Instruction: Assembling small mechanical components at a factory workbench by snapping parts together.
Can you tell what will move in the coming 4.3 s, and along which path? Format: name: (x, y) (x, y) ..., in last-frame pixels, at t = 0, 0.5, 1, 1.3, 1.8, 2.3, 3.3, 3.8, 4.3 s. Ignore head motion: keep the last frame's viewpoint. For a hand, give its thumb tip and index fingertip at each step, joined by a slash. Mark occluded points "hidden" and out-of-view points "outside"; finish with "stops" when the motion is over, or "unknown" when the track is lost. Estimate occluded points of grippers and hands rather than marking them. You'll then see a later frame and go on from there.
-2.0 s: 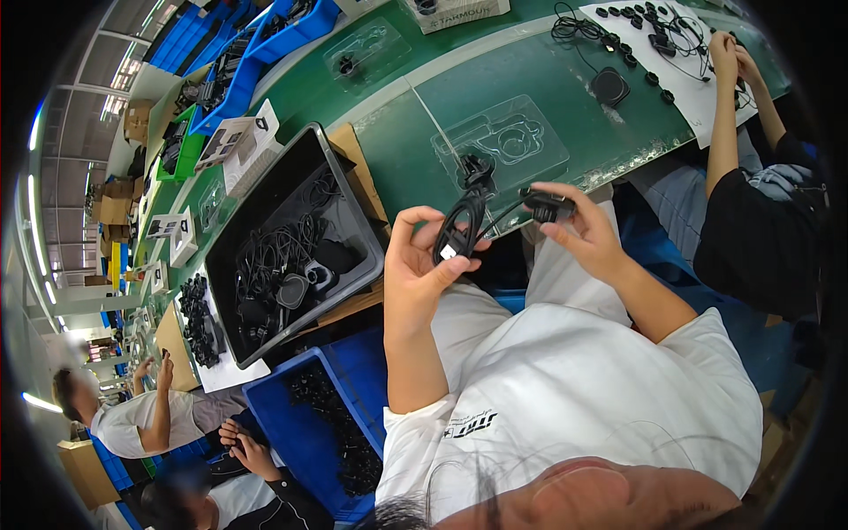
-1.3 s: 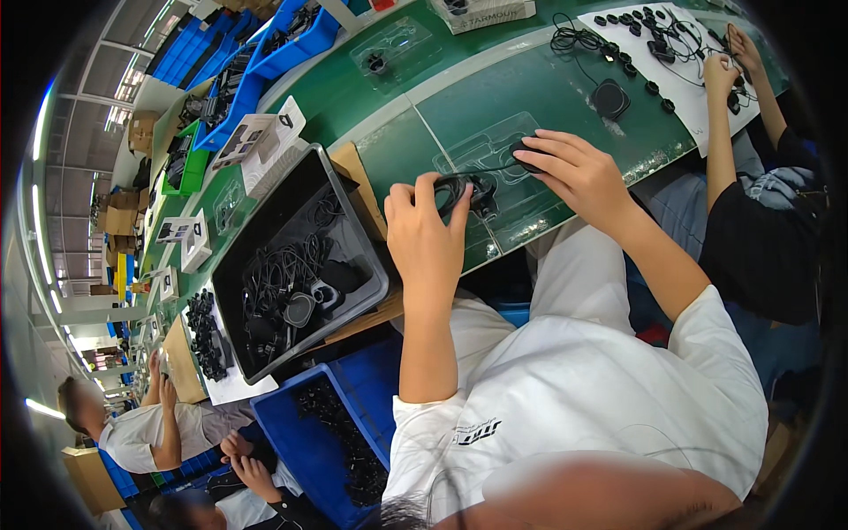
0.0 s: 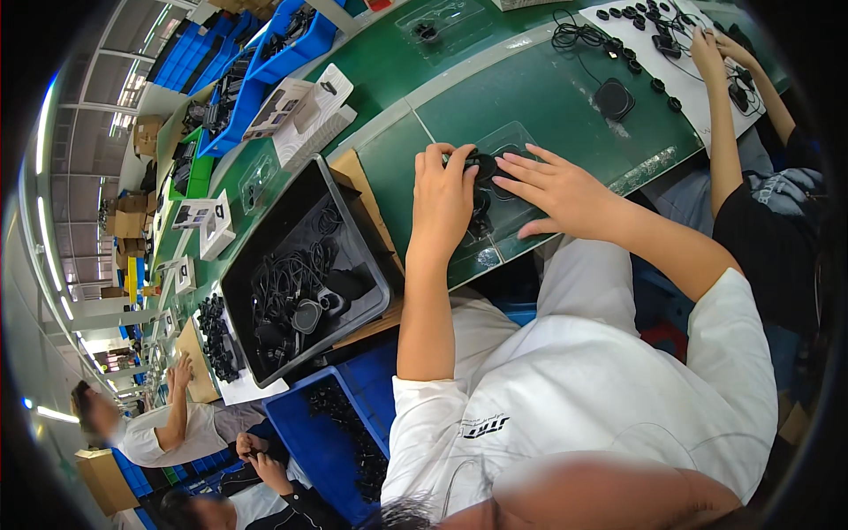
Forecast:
black wireless charger with coiled cable: (490, 170) (473, 171) (466, 181) (480, 172) (475, 177) (465, 175) (471, 171) (475, 180) (468, 177)
left hand: (472, 171)/(466, 146) (451, 173)/(451, 155) (463, 187)/(451, 167) (471, 182)/(455, 156) (458, 188)/(440, 158) (424, 178)/(426, 157) (445, 174)/(451, 158) (435, 184)/(432, 170) (443, 184)/(428, 162)
right hand: (525, 226)/(500, 176) (488, 178)/(469, 156) (480, 181)/(463, 164) (477, 172)/(458, 151) (479, 170)/(466, 157) (480, 165)/(457, 141) (487, 177)/(446, 141) (481, 186)/(451, 168) (471, 185)/(460, 169)

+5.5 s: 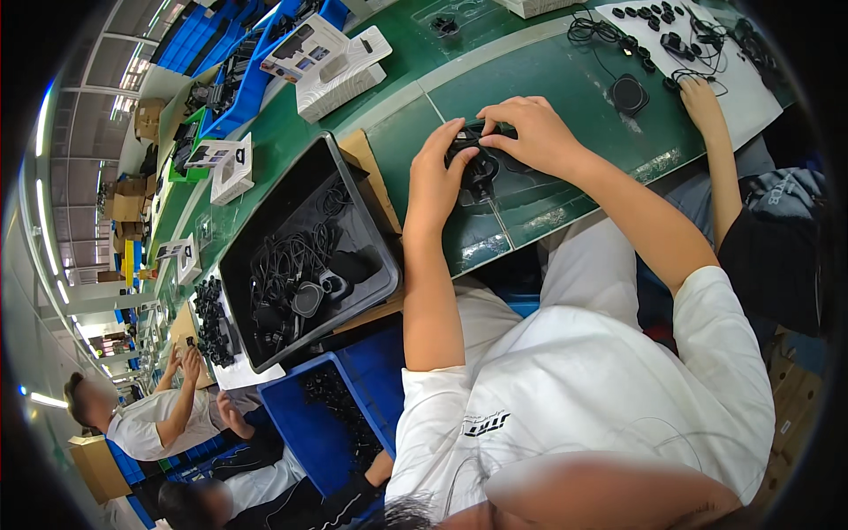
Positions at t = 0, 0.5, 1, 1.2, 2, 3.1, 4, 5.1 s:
black wireless charger with coiled cable: (490, 138) (487, 141) (496, 135) (500, 136) (504, 142) (515, 154) (523, 150) (528, 156)
left hand: (469, 152)/(464, 124) (464, 151)/(464, 128) (468, 148)/(468, 128) (473, 145)/(473, 127) (474, 137)/(474, 127) (474, 143)/(465, 137) (469, 133)/(473, 118) (478, 124)/(471, 121)
right hand: (489, 140)/(494, 135) (486, 142)/(490, 129) (489, 136)/(494, 130) (489, 136)/(492, 135) (493, 126)/(496, 126) (496, 140)/(490, 131) (494, 138)/(518, 136) (508, 125)/(518, 124)

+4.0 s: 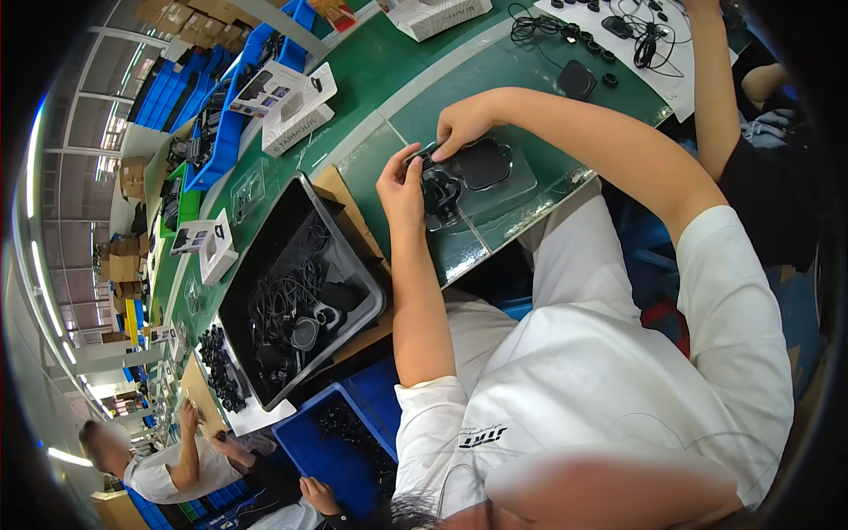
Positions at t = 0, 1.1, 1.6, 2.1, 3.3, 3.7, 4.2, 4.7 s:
black wireless charger with coiled cable: (472, 163) (480, 166) (488, 160) (486, 164) (486, 160) (454, 167) (449, 158) (446, 162)
left hand: (418, 158)/(419, 143) (425, 148)/(420, 146) (426, 143)/(423, 142) (426, 150)/(421, 149) (417, 160)/(415, 162) (425, 176)/(418, 163) (435, 177)/(436, 160) (434, 180)/(435, 165)
right hand: (442, 158)/(465, 151) (454, 143)/(464, 139) (459, 148)/(468, 146) (457, 145)/(468, 144) (469, 142)/(456, 120) (489, 202)/(465, 164) (499, 211)/(459, 160) (476, 218)/(452, 165)

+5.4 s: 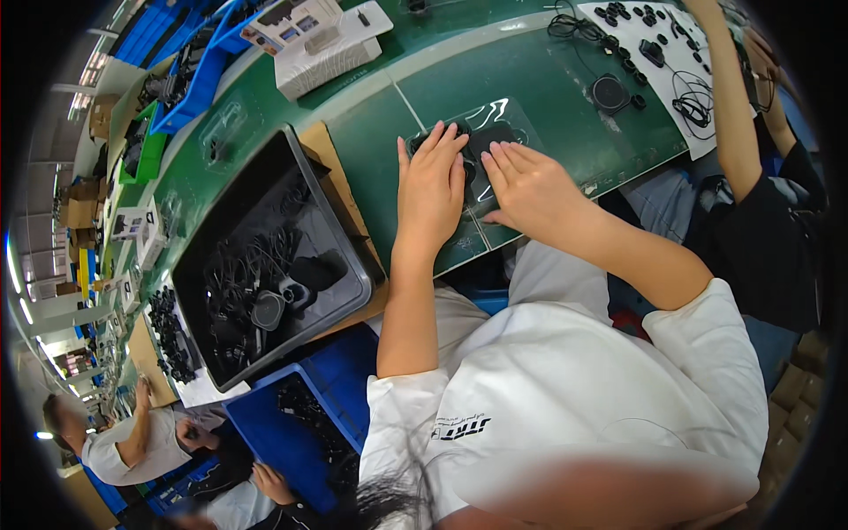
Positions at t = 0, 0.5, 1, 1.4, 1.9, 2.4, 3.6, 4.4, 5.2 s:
black wireless charger with coiled cable: (482, 140) (499, 142) (465, 145) (479, 108) (407, 4) outside stops
clear plastic tray with black mount: (477, 162) (477, 162) (456, 161) (481, 128) (413, 11) outside stops
black wireless charger with coiled cable: (313, 273) (313, 273) (313, 273) (313, 273) (313, 273) (313, 273) hidden (219, 340) (468, 290)
left hand: (461, 162)/(467, 146) (453, 165)/(446, 135) (434, 201)/(399, 170) (435, 219)/(400, 183) (428, 220)/(396, 188) (438, 225)/(410, 192) (286, 324)/(297, 314) (205, 360)/(203, 335) (436, 298)/(446, 278)
right hand: (498, 213)/(490, 162) (547, 194)/(550, 148) (522, 152)/(515, 125) (529, 118)/(515, 92) outside (393, 35)/(373, 15) (507, 237)/(492, 213) (521, 239)/(509, 217) (472, 279)/(456, 273)

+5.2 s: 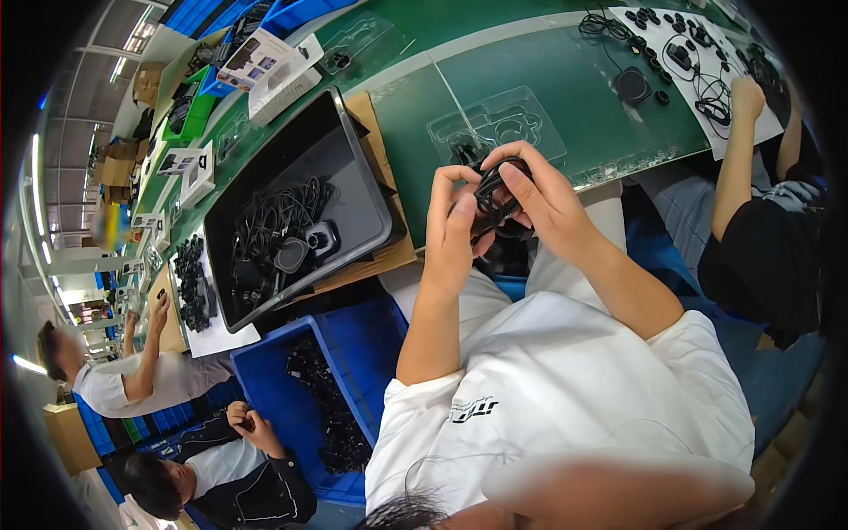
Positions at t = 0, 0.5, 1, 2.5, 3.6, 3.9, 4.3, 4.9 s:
black wireless charger with coiled cable: (497, 201) (498, 190) (518, 182) (499, 218) (498, 234) (516, 244) (538, 258) (509, 243)
left hand: (465, 193)/(477, 181) (471, 181)/(473, 178) (528, 185)/(526, 164) (501, 215)/(510, 201) (523, 216)/(512, 225) (525, 208)/(516, 216) (533, 243)/(547, 232) (541, 249)/(544, 223)
right hand: (501, 173)/(487, 173) (500, 162)/(490, 163) (561, 161)/(553, 154) (544, 201)/(533, 194) (546, 248)/(558, 268) (551, 209)/(570, 236) (551, 228)/(582, 242) (549, 223)/(563, 243)

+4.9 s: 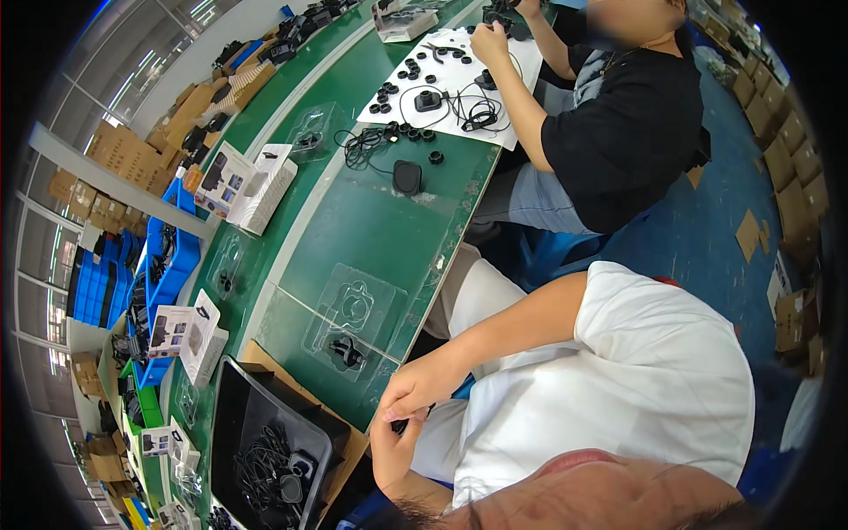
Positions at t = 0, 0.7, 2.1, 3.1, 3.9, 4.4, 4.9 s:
black wireless charger with coiled cable: (400, 423) (351, 438) (345, 444) (346, 445) (351, 436) (353, 433) (350, 440)
left hand: (418, 415)/(406, 396) (329, 435)/(328, 408) (312, 452)/(311, 426) (318, 455)/(312, 428) (324, 445)/(325, 415) (319, 443)/(320, 418) (317, 450)/(317, 427)
right hand: (391, 419)/(413, 419) (369, 407)/(352, 398) (382, 430)/(374, 438) (375, 433)/(364, 416) (373, 433)/(371, 432) (378, 438)/(381, 423) (376, 447)/(383, 423)

